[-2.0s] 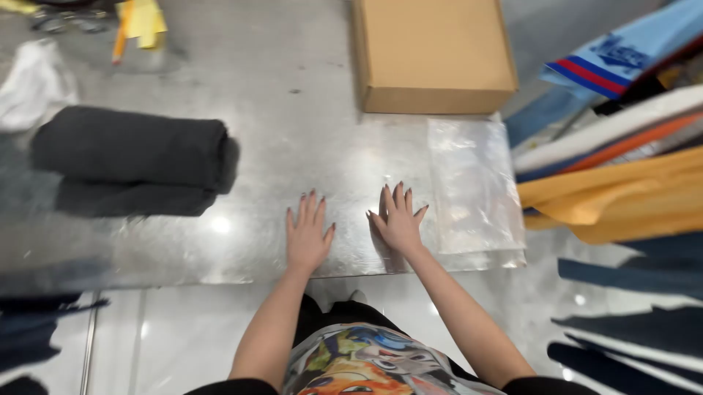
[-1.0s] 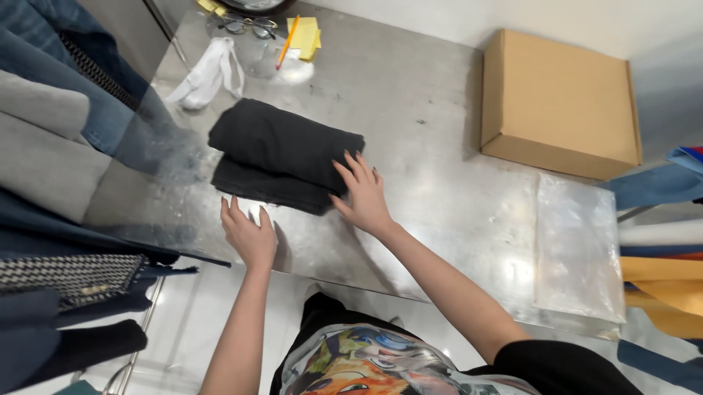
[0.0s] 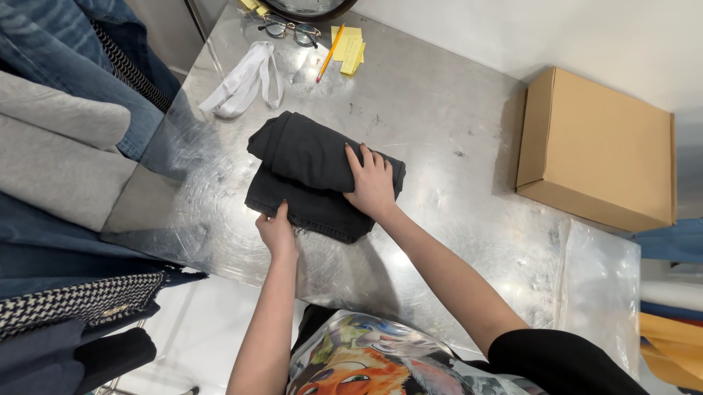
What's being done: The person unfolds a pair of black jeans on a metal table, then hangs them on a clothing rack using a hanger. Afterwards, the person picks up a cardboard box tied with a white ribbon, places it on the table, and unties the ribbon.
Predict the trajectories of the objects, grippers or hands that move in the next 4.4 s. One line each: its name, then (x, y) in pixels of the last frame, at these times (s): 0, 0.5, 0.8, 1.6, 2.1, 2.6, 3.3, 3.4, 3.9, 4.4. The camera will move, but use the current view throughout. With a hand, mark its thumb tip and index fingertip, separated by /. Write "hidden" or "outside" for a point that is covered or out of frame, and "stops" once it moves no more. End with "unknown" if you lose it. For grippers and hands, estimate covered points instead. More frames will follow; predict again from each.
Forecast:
black jeans: (324, 178) (345, 195) (363, 199) (369, 195) (385, 185) (376, 189) (329, 201) (333, 201) (342, 206) (342, 203)
left hand: (286, 201)/(270, 212) (316, 202)/(298, 211) (305, 208)/(292, 210) (354, 219)/(332, 195) (367, 233)/(344, 202) (364, 260)/(374, 235) (240, 242)/(251, 212) (275, 236)/(277, 204) (370, 226)/(357, 197) (366, 226)/(355, 197)
right hand: (345, 191)/(347, 146) (368, 197)/(380, 165) (425, 187)/(434, 182) (435, 189)/(462, 151) (470, 176)/(501, 154) (463, 187)/(496, 160) (495, 259)/(496, 247) (499, 241)/(528, 231) (457, 247)/(473, 219) (491, 257)/(518, 226)

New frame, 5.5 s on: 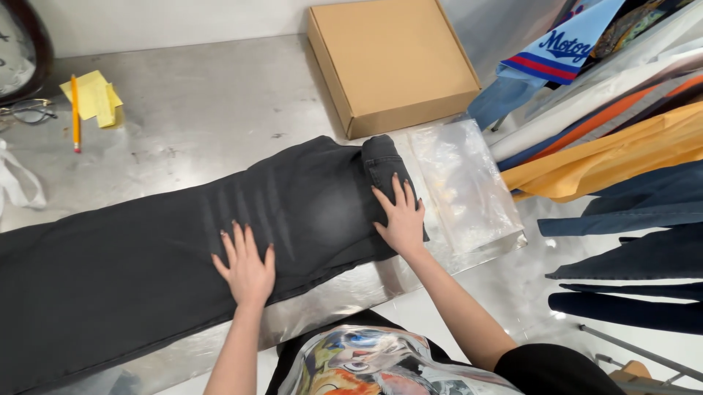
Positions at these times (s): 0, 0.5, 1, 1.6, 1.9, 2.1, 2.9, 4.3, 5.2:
black jeans: (225, 247) (261, 230) (276, 221) (292, 211) (290, 213) (289, 215) (291, 216) (328, 196) (323, 230)
left hand: (270, 248)/(248, 228) (296, 217)/(271, 205) (331, 204)/(311, 184) (333, 203)/(314, 182) (334, 202)/(315, 182) (334, 204)/(315, 182) (335, 203)/(315, 183) (428, 137)/(430, 133) (344, 179)/(341, 177)
right hand: (377, 225)/(374, 188) (433, 196)/(458, 165) (444, 201)/(455, 167) (500, 170)/(519, 162) (450, 174)/(463, 153) (450, 174)/(462, 154) (478, 184)/(483, 195) (495, 175)/(524, 157) (494, 184)/(500, 174)

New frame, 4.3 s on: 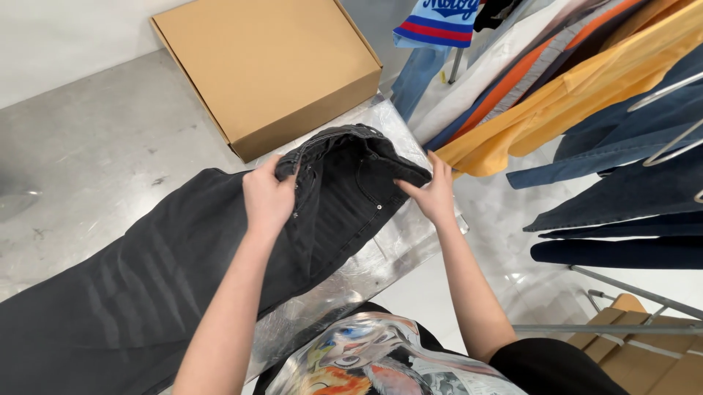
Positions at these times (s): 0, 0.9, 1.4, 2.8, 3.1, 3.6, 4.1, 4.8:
black jeans: (203, 258) (171, 337) outside outside outside outside outside outside
left hand: (295, 167)/(296, 163) (125, 297)/(121, 296) outside outside outside outside outside outside
right hand: (396, 183)/(428, 152) (378, 209)/(382, 196) (338, 339)/(342, 326) outside outside outside outside outside

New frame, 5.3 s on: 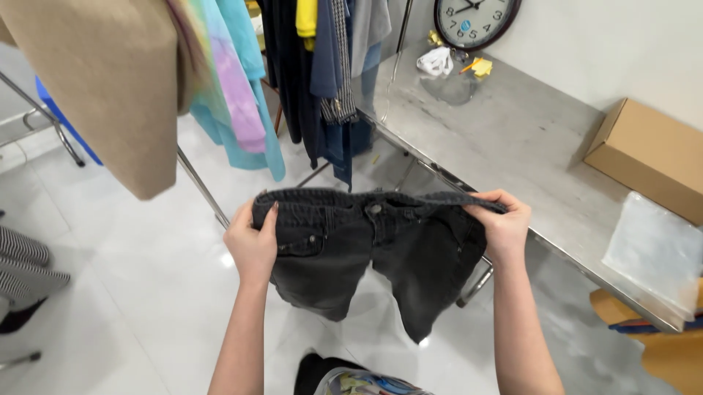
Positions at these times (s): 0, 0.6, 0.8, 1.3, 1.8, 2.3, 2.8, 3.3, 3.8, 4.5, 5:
black jeans: (371, 250) (298, 195) (300, 181) (316, 153) (313, 143) (313, 141) (339, 163) (417, 226) (570, 362) outside outside
left hand: (272, 205)/(260, 197) (212, 150)/(205, 157) (212, 138)/(207, 148) (222, 115)/(220, 129) (215, 102)/(209, 132) (244, 88)/(244, 97) (285, 94)/(280, 101) (397, 142)/(386, 145) (594, 253)/(573, 255) outside outside
right hand: (459, 205)/(470, 196) (390, 157)/(392, 150) (391, 141)/(395, 134) (392, 108)/(395, 101) (389, 101)/(392, 95) (396, 106)/(398, 101) (437, 162)/(442, 157) (515, 285)/(521, 288) outside outside outside

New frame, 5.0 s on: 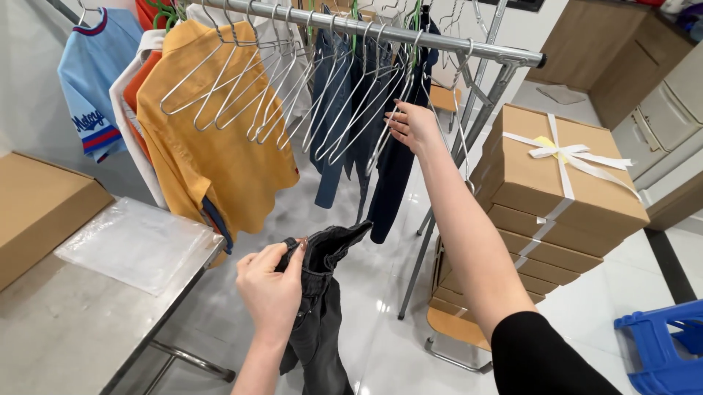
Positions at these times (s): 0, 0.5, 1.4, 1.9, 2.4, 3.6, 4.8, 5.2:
black jeans: (316, 302) (304, 294) (301, 299) (301, 317) (290, 328) (290, 362) (299, 346) (301, 346)
silver wire hanger: (395, 110) (408, 115) (443, 170) (427, 230) (419, 241) (426, 266) (392, 277) (393, 274)
left hand: (302, 244)/(295, 259) (292, 237)/(285, 253) (289, 231)/(286, 228) (281, 234)/(281, 229) (264, 255)/(266, 251) (244, 282)/(246, 268) (272, 272)/(237, 244) (270, 274)/(240, 276)
right hand: (401, 103)/(396, 102) (401, 101)/(390, 101) (454, 180)/(444, 175) (469, 249)/(458, 249) (463, 251)/(452, 252) (468, 276)/(457, 271) (426, 285)/(420, 280) (423, 282)/(419, 276)

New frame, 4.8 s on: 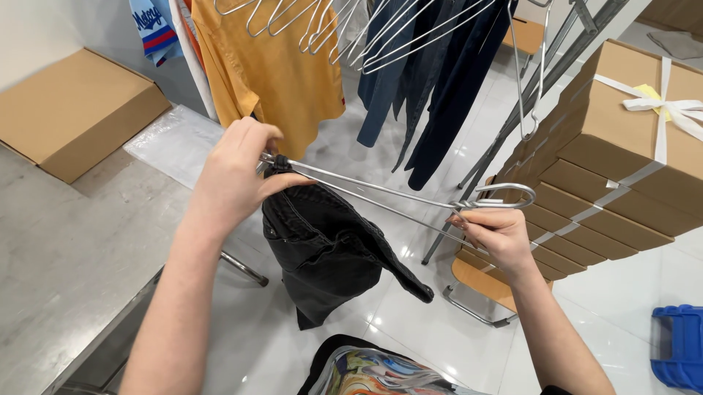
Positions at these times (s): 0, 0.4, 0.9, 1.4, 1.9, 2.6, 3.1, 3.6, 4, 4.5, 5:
black jeans: (327, 252) (328, 254) (332, 254) (325, 255) (306, 245) (299, 256) (304, 262) (336, 247) (341, 246) stops
silver wire hanger: (428, 208) (430, 206) (430, 189) (411, 160) (391, 135) (369, 140) (349, 145) (332, 176) (352, 187) (364, 196) (360, 202)
left hand: (309, 179)/(278, 145) (306, 183)/(278, 179) (304, 175)/(275, 183) (283, 157)/(248, 179) (234, 145)/(209, 183) (227, 162)/(191, 205) (214, 184)/(173, 225) (210, 228)/(172, 269) (238, 237)/(204, 271) (256, 255)/(223, 282) (257, 260)/(226, 287)
right hand: (462, 224)/(457, 219) (461, 220)/(457, 213) (469, 197)/(464, 195) (484, 192)/(510, 165) (398, 236)/(402, 226) (395, 226)/(398, 231) (409, 214)/(408, 197) (460, 168)/(459, 153) (482, 152)/(475, 151) (477, 143)/(455, 152) (460, 149)/(448, 157)

